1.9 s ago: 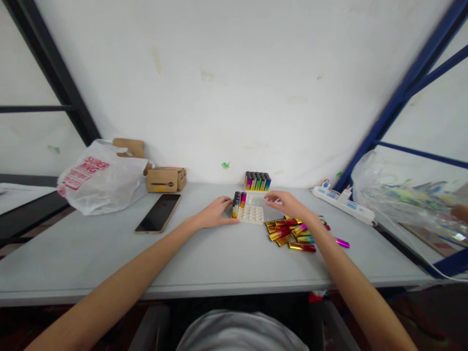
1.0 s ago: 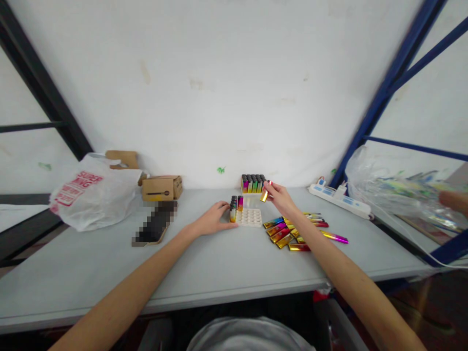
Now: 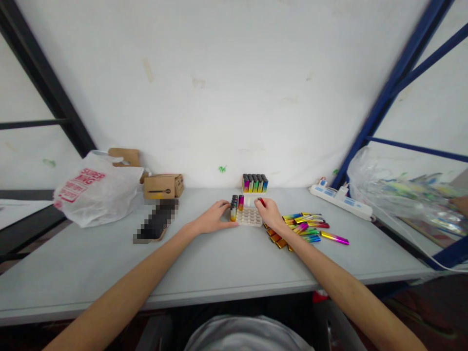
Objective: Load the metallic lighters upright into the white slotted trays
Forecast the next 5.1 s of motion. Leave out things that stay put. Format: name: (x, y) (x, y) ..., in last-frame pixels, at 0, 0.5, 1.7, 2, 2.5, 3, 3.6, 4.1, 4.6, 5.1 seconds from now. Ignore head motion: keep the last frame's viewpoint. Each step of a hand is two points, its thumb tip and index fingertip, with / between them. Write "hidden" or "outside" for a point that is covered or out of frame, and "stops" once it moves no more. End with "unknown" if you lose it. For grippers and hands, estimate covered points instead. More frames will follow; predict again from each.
red and gold lighter: (262, 202) (259, 202) (242, 206) stops
blue and gold lighter: hidden hidden hidden hidden (281, 216) (266, 193) (259, 199) (259, 201) (260, 205) (253, 203)
right hand: (256, 200)/(261, 209) (250, 199)/(258, 209) (240, 206)/(244, 204) (241, 212)/(248, 213) (278, 222)/(274, 220) (268, 190)/(267, 189) (250, 196)/(256, 207) (251, 197)/(257, 208) (250, 202)/(260, 211) (247, 203)/(251, 209)

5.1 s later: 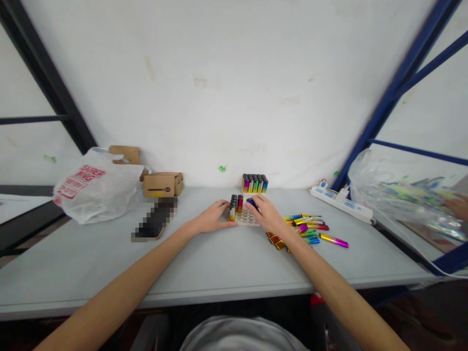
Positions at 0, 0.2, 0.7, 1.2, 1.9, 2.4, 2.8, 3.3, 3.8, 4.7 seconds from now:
blue and gold lighter: (252, 204) (252, 208) (240, 205) (240, 207) (240, 207) (240, 207) (240, 207) (240, 207) (240, 207) hidden
silver and gold lighter: hidden hidden hidden hidden (292, 212) (261, 196) (256, 198) (258, 201) (247, 209) (240, 210)
right hand: (246, 203)/(250, 209) (245, 205)/(252, 214) (237, 211)/(241, 209) (265, 199)/(268, 204) (298, 213)/(298, 212) (257, 184)/(255, 188) (250, 193)/(255, 206) (252, 197)/(260, 209) (245, 203)/(252, 212) (263, 202)/(266, 208)

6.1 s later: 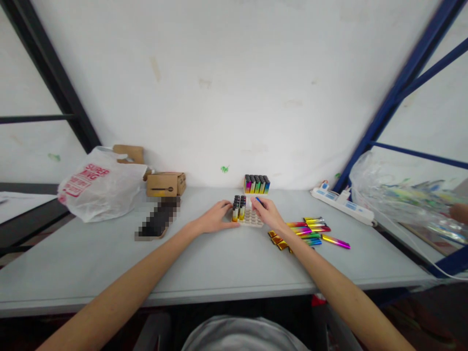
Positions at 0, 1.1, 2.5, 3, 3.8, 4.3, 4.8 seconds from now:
blue and gold lighter: (260, 203) (245, 212) (241, 215) stops
silver and gold lighter: (312, 219) (312, 219) (311, 218) (308, 197) (279, 200) (262, 202) (254, 201)
right hand: (251, 198)/(254, 209) (243, 213)/(248, 218) (317, 218)/(316, 217) (307, 189)/(305, 188) unknown

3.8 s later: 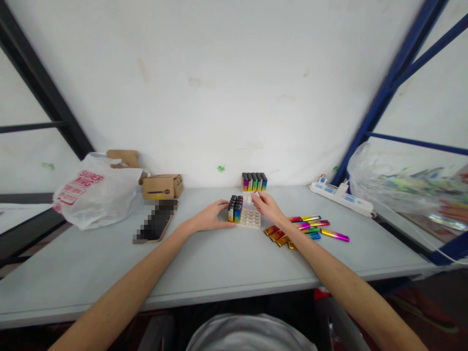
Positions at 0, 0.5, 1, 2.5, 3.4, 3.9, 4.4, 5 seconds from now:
silver and gold lighter: (276, 197) (259, 200) (251, 200) (246, 204) stops
red and gold lighter: hidden hidden hidden (294, 217) (265, 191) (263, 194) (264, 201) (257, 203)

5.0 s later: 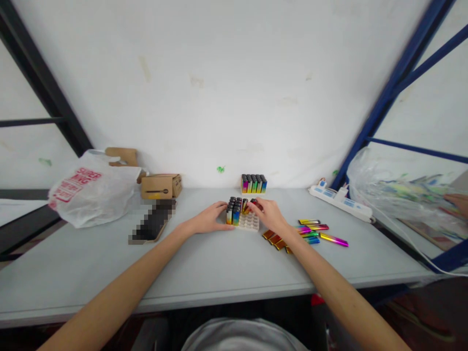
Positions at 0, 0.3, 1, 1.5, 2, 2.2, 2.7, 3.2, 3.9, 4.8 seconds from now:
red and gold lighter: (256, 205) (246, 207) stops
magenta and gold lighter: (334, 240) (334, 240) (334, 240) (334, 240) (333, 235) (333, 235) (320, 230) (301, 220) (303, 220) (263, 197)
blue and gold lighter: (311, 241) (311, 241) (311, 241) (311, 241) (311, 241) (311, 241) (311, 241) (299, 230) stops
right hand: (247, 204)/(255, 212) (243, 208)/(246, 212) (254, 212)/(256, 218) (295, 236)/(288, 225) (290, 221)/(282, 215) (283, 216)/(276, 210) (314, 215)/(307, 208) (303, 204)/(295, 202) (308, 224)/(309, 224) (254, 194)/(255, 199)

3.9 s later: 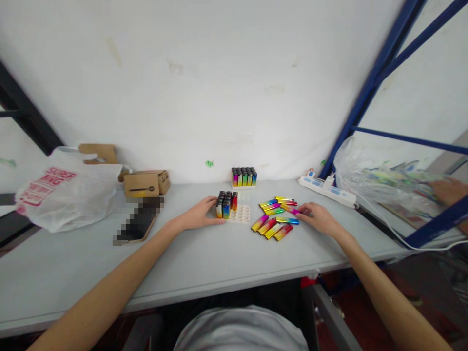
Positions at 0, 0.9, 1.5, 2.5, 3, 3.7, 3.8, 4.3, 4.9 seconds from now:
magenta and gold lighter: (292, 210) (252, 189) (248, 199) (237, 205) stops
blue and gold lighter: (268, 204) hidden hidden hidden hidden (266, 197) (264, 193) (250, 190) (254, 195)
right hand: (297, 214)/(298, 213) (243, 187)/(245, 192) (240, 196)/(248, 205) (232, 206)/(238, 211) (243, 200)/(247, 203) (270, 198)/(270, 195) (267, 191)/(267, 188) (250, 180)/(250, 183) (246, 192)/(254, 201)

